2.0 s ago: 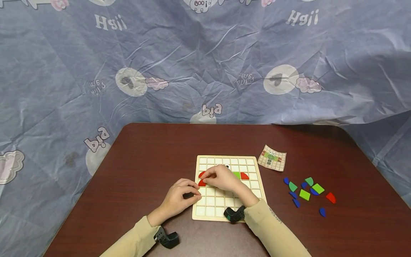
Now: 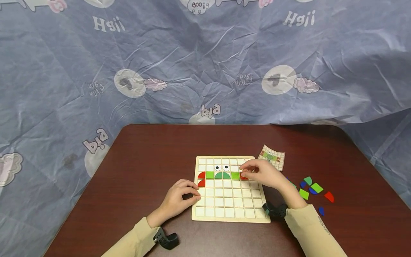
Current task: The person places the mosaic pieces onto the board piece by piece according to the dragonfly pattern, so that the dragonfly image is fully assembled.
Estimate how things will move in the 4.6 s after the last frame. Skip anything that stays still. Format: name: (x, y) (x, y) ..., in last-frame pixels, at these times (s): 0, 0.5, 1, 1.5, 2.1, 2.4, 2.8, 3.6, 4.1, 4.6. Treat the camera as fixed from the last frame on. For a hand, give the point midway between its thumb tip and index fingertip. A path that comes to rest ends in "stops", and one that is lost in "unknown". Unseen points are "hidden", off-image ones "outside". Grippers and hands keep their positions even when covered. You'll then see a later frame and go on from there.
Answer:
lime green square piece: (304, 194) (304, 194) (304, 194) (304, 194) (302, 193) (300, 190) (298, 188) (299, 185) (291, 175) (268, 168)
right hand: (246, 172) (273, 175) (295, 178) (308, 186) (307, 190) (305, 189) (303, 187) (301, 185) (295, 175) (272, 167)

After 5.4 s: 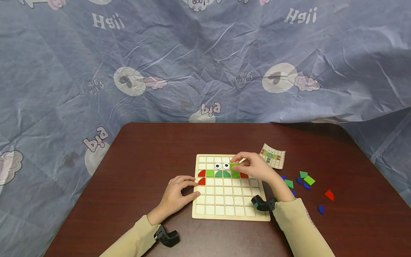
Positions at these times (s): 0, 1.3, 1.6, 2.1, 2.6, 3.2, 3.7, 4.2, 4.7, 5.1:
lime green square piece: (234, 166) (210, 181) stops
right hand: (236, 166) (216, 179) (216, 180) (216, 180) (220, 176) (252, 169) (283, 164) (300, 164) (305, 169) (304, 173)

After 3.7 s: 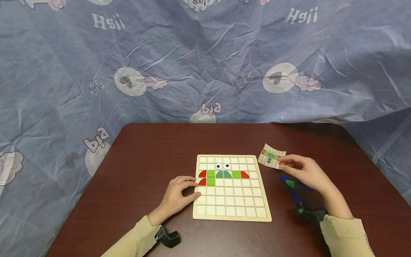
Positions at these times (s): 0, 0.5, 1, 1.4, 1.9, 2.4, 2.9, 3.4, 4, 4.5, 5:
teal green quarter-circle piece: (304, 175) (304, 175) (304, 175) (304, 175) (303, 175) (301, 171) (286, 168) (262, 170) (235, 174) (222, 180) (219, 183)
right hand: (284, 164) (302, 164) (306, 170) (305, 173) (303, 173) (302, 171) (291, 167) (268, 169) (240, 172) (228, 180) (225, 181)

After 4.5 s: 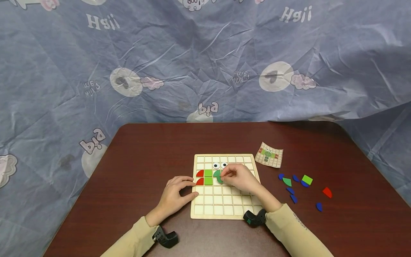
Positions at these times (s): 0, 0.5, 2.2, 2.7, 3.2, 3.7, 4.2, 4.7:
teal green quarter-circle piece: (287, 181) (287, 181) (287, 181) (287, 181) (286, 180) (284, 178) (284, 177) (283, 173)
right hand: (225, 179) (222, 180) (264, 168) (286, 174) (290, 177) (290, 177) (289, 176) (287, 173)

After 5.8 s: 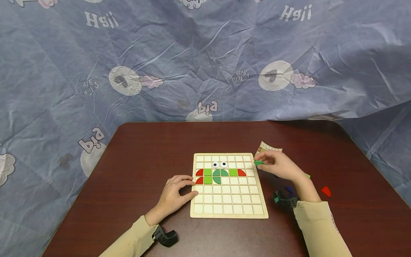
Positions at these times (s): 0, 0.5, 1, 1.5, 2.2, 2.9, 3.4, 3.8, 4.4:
teal green quarter-circle piece: (259, 163) (242, 170) (229, 178) (226, 179) stops
right hand: (261, 164) (245, 171) (233, 176) (230, 177) (231, 179) (231, 179) (231, 178) (231, 177) (247, 163)

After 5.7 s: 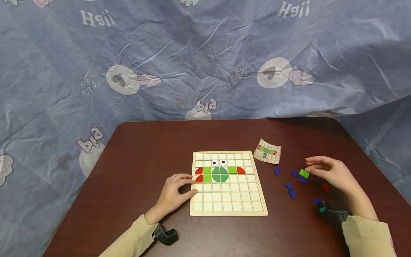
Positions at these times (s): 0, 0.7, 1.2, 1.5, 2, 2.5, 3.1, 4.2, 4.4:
lime green square piece: (304, 173) (304, 172) (305, 173) (303, 168) (278, 161) (256, 162) (240, 170) (233, 178) (233, 178)
right hand: (312, 165) (309, 172) (309, 172) (307, 168) (285, 159) (263, 160) (246, 168) (240, 175) (240, 176)

